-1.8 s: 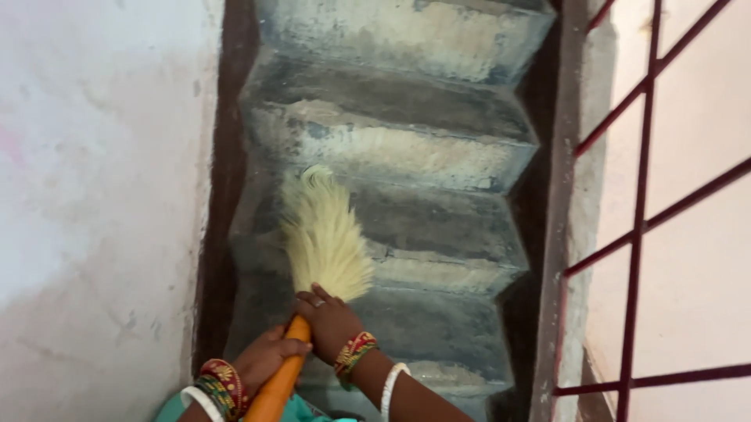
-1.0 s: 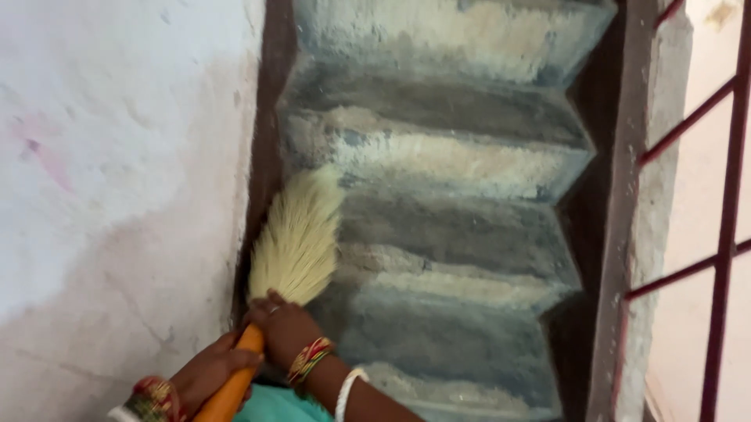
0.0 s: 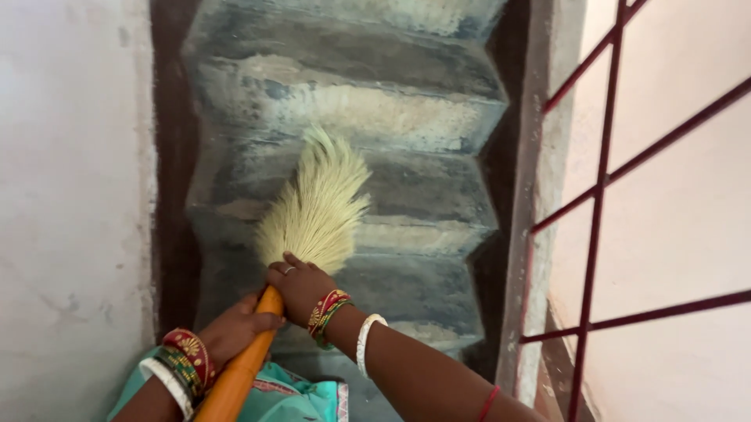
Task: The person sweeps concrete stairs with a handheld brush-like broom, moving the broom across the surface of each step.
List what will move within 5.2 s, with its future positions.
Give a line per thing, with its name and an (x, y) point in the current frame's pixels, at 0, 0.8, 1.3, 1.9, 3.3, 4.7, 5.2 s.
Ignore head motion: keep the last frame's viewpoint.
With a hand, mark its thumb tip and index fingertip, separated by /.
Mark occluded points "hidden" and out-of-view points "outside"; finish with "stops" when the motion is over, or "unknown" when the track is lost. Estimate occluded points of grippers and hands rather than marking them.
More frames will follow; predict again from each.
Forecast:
broom with orange handle and pale yellow bristles: (271, 299) (271, 303) (305, 271) (288, 238) (280, 288) (279, 297) (279, 285)
left hand: (283, 317)/(277, 299) (290, 319)/(281, 304) (314, 295)/(311, 278) (278, 250)/(282, 245) (294, 281)/(293, 236) (295, 287)/(292, 244) (295, 275)/(295, 237)
right hand: (284, 307)/(273, 279) (287, 313)/(274, 286) (311, 280)/(301, 258) (285, 246)/(284, 228) (272, 290)/(273, 256) (271, 296)/(276, 266) (268, 292)/(270, 265)

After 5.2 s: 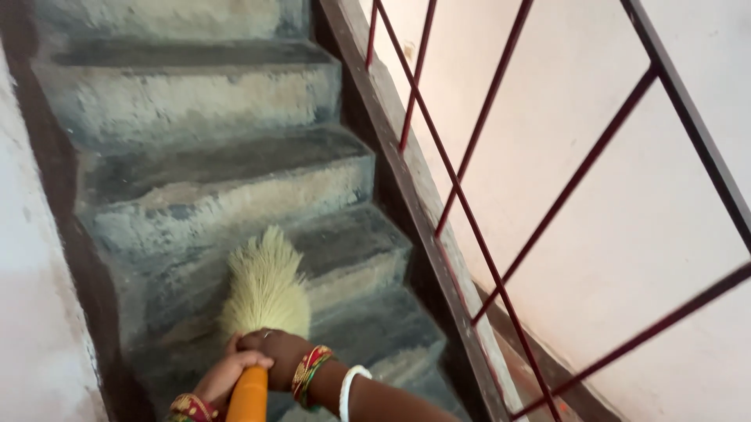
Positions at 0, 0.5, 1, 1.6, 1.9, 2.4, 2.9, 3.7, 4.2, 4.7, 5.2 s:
broom with orange handle and pale yellow bristles: (253, 374) (351, 329) (356, 314) (240, 349) (256, 366) (267, 355) (235, 373) (216, 382) (295, 350) (265, 347) (295, 341)
left hand: (265, 356)/(249, 329) (360, 317)/(342, 292) (364, 323)/(350, 303) (257, 362)/(256, 361) (273, 356)/(274, 362) (276, 352)/(280, 354) (248, 368)/(250, 378) (232, 385)/(235, 388) (308, 344)/(308, 346) (277, 354)/(276, 357) (306, 352)/(306, 352)
right hand: (247, 381)/(239, 358) (350, 325)/(343, 304) (359, 319)/(351, 300) (247, 371)/(235, 342) (265, 368)/(254, 340) (271, 362)/(258, 339) (241, 383)/(232, 349) (224, 399)/(213, 366) (298, 352)/(292, 324) (275, 367)/(262, 339) (302, 362)/(294, 329)

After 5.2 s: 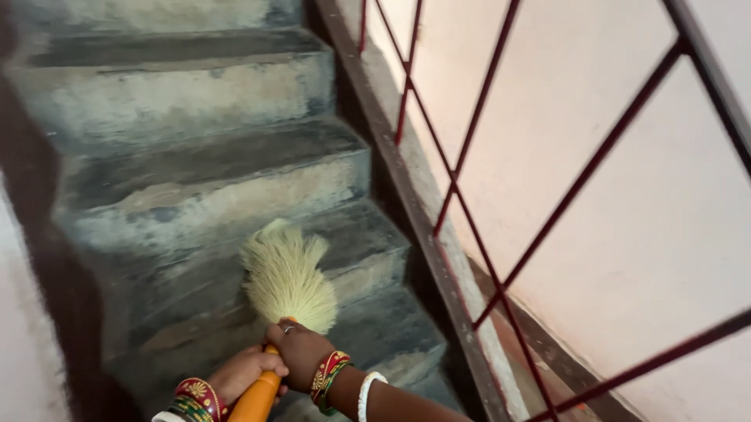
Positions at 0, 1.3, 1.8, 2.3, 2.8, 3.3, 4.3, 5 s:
broom with orange handle and pale yellow bristles: (271, 355) (261, 356) (273, 357) (217, 393) (322, 342) (220, 352) (227, 363) (287, 345)
left hand: (283, 366)/(286, 365) (271, 361)/(274, 366) (280, 365)/(286, 367) (231, 400)/(239, 391) (330, 346)/(336, 350) (236, 360)/(241, 357) (234, 379)/(240, 367) (301, 360)/(297, 350)
right hand: (276, 379)/(269, 344) (261, 375)/(255, 344) (277, 377)/(266, 347) (220, 413)/(212, 382) (320, 355)/(317, 330) (218, 371)/(218, 340) (225, 378)/(223, 347) (286, 360)/(283, 332)

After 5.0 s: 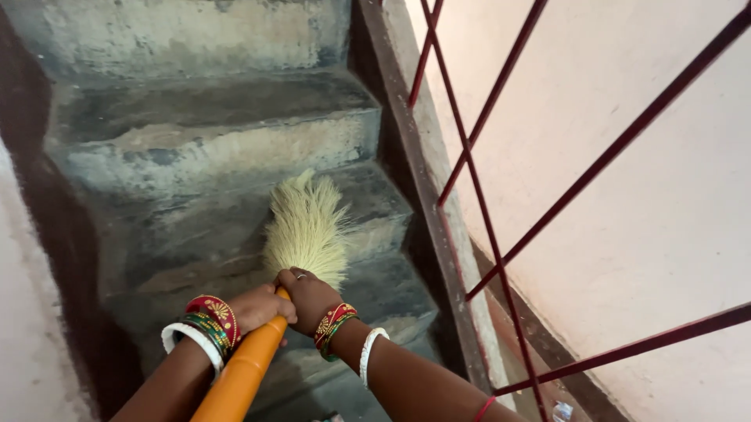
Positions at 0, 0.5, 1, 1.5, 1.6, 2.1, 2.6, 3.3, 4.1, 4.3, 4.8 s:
broom with orange handle and pale yellow bristles: (282, 298) (237, 316) (246, 310) (280, 302) (307, 291) (193, 334) (203, 338) (145, 368) (284, 299) (264, 305) (166, 348)
left hand: (295, 314)/(291, 304) (242, 334)/(243, 326) (243, 321)/(240, 313) (295, 310)/(295, 310) (317, 303)/(317, 303) (210, 345)/(210, 347) (218, 348)/(223, 344) (162, 378)/(166, 372) (293, 311)/(294, 306) (275, 317)/(278, 313) (182, 357)/(187, 350)
right hand: (280, 313)/(278, 286) (253, 326)/(242, 300) (263, 318)/(254, 293) (282, 312)/(275, 290) (305, 304)/(299, 283) (198, 344)/(188, 321) (205, 348)/(196, 328) (149, 379)/(141, 359) (282, 309)/(278, 291) (263, 315)/(259, 297) (169, 357)/(161, 336)

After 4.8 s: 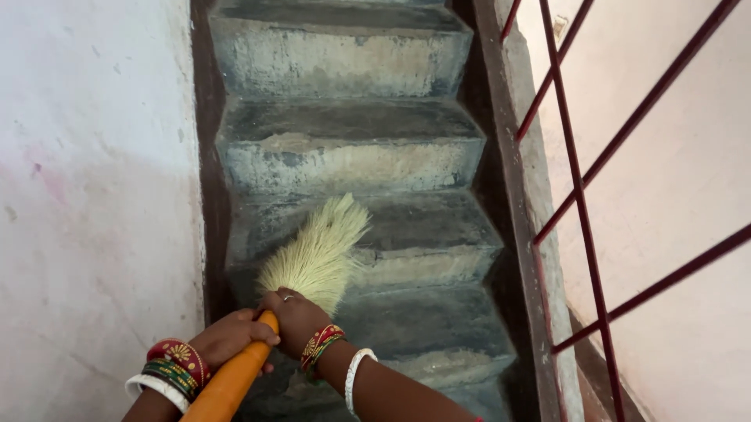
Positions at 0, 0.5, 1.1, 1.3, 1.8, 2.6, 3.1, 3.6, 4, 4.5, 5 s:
broom with orange handle and pale yellow bristles: (268, 321) (373, 309) (275, 325) (239, 336) (364, 303) (250, 322) (342, 303) (394, 300) (325, 312) (279, 332) (363, 310)
left hand: (279, 331)/(281, 328) (382, 322)/(381, 317) (287, 336)/(285, 331) (253, 344)/(248, 346) (373, 316)/(372, 312) (262, 332)/(260, 329) (351, 314)/(352, 309) (402, 311)/(397, 305) (333, 324)/(333, 320) (288, 342)/(288, 339) (375, 320)/(368, 315)
right hand: (268, 330)/(266, 309) (368, 319)/(368, 300) (277, 333)/(273, 313) (243, 343)/(238, 325) (362, 313)/(360, 295) (252, 331)/(249, 311) (340, 311)/(338, 292) (390, 307)/(390, 289) (324, 320)/(323, 302) (280, 341)/(276, 323) (362, 319)/(359, 299)

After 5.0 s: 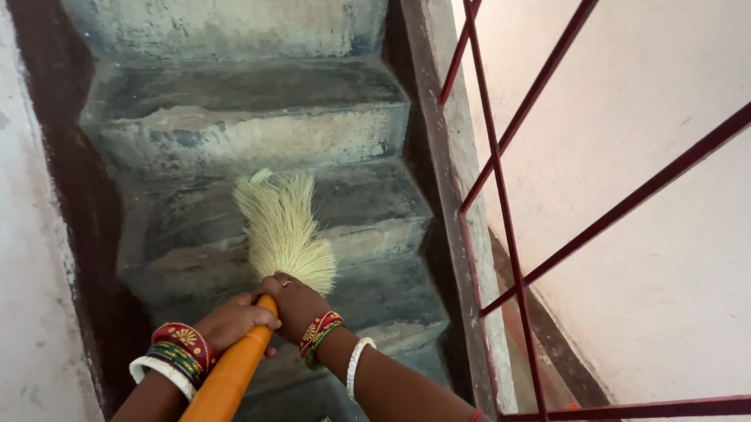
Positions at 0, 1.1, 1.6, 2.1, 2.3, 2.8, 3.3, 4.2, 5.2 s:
broom with orange handle and pale yellow bristles: (266, 306) (203, 323) (203, 336) (204, 351) (208, 351) (180, 356) (225, 342) (99, 382) (102, 388)
left hand: (277, 317)/(275, 310) (209, 338)/(219, 324) (213, 348)/(225, 343) (212, 365)/(225, 350) (214, 365)/(228, 353) (191, 370)/(203, 356) (233, 357)/(245, 346) (115, 392)/(132, 381) (125, 390)/(139, 381)
right hand: (266, 316)/(261, 295) (209, 328)/(209, 300) (204, 354)/(195, 321) (200, 368)/(195, 335) (202, 367)/(198, 336) (173, 373)/(170, 345) (219, 357)/(216, 330) (97, 397)/(89, 369) (104, 402)/(92, 378)

